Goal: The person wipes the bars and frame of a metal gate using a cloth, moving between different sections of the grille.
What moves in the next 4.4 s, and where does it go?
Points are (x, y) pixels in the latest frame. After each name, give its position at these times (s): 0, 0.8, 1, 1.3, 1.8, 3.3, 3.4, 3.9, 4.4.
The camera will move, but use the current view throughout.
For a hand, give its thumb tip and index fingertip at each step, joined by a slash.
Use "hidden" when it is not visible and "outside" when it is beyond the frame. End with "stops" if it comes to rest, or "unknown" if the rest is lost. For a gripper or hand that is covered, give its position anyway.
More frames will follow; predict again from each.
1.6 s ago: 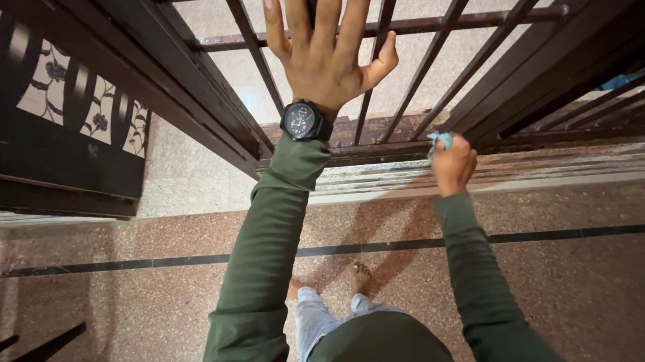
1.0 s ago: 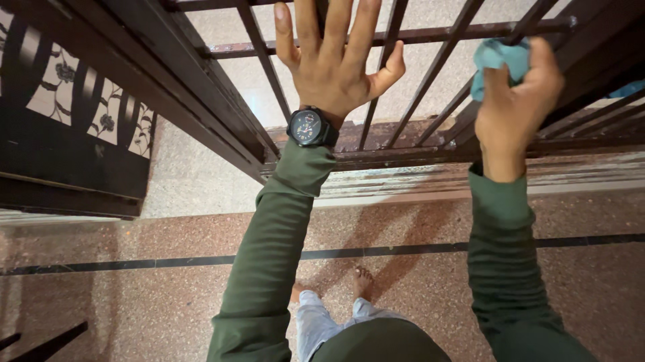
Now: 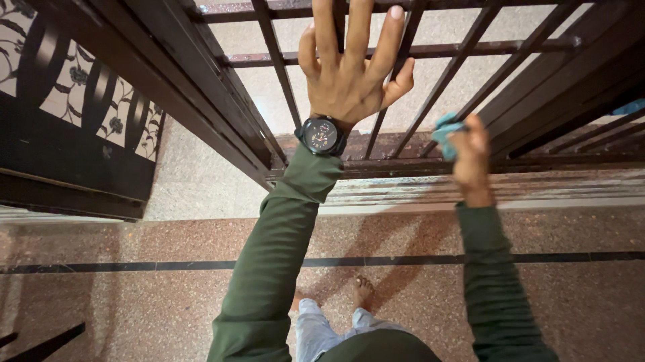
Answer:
light blue cloth: (447, 134) (443, 130) (445, 126) (482, 81) (478, 87) (446, 126) (437, 136) (440, 140) (460, 113)
left hand: (394, 56)/(395, 11) (399, 51)/(379, 24) (394, 54)/(378, 25) (395, 55)/(377, 29) (396, 55)/(373, 33) (400, 59)/(371, 43) (402, 59)/(373, 43) stops
right hand: (449, 129)/(444, 120) (443, 125)/(445, 123) (442, 125)/(447, 113) (486, 80)/(489, 77) (471, 68)/(472, 81) (443, 122)/(450, 119) (435, 134)/(444, 130) (435, 135)/(441, 127) (457, 108)/(466, 104)

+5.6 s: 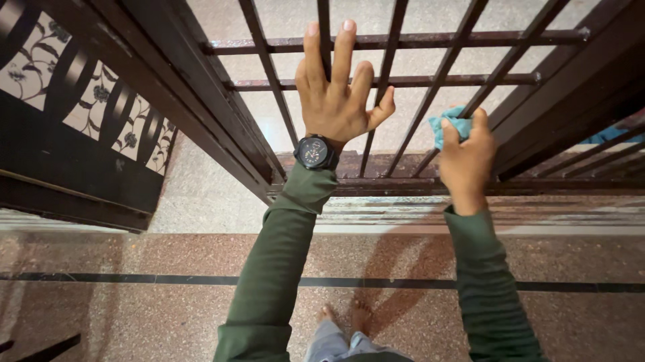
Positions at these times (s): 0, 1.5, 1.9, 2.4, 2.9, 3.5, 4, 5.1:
light blue cloth: (450, 127) (414, 183) (440, 169) (392, 114) (402, 118) (411, 113) (403, 139) (409, 119)
left hand: (383, 79)/(358, 63) (376, 86)/(355, 71) (430, 178)/(425, 155) (405, 128)/(395, 129) (405, 122)/(388, 108) (414, 120)/(408, 101) (404, 140)/(400, 121) (410, 119)/(407, 100)
right hand: (448, 123)/(455, 115) (412, 193)/(414, 170) (455, 180)/(450, 120) (563, 7)/outside outside outside outside unknown

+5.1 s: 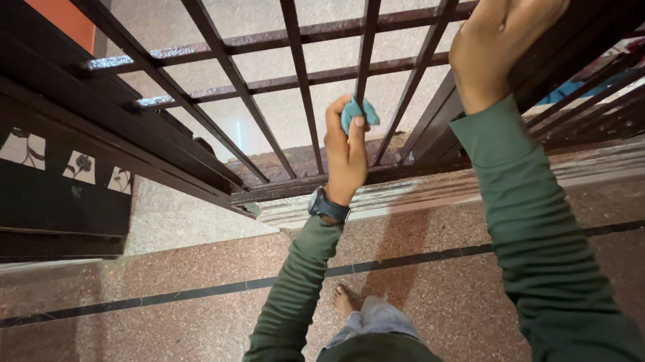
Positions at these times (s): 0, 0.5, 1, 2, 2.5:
light blue cloth: (358, 115) (355, 153) (355, 164) (359, 128) (356, 157)
left hand: (358, 115)/(353, 96) (353, 156)/(348, 139) (364, 167)/(346, 147) (365, 128)/(353, 109) (360, 159)/(350, 144)

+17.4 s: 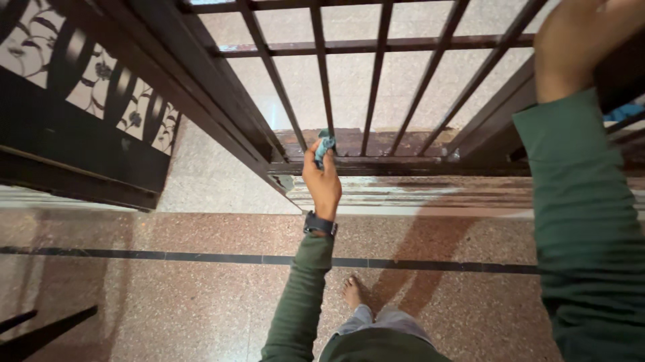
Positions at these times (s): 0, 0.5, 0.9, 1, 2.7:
light blue cloth: (324, 147) (292, 74) (295, 101) (296, 107) (288, 73)
left hand: (327, 148)/(319, 139) (303, 73)/(285, 62) (299, 98)/(299, 95) (300, 104)/(299, 102) (288, 75)/(281, 72)

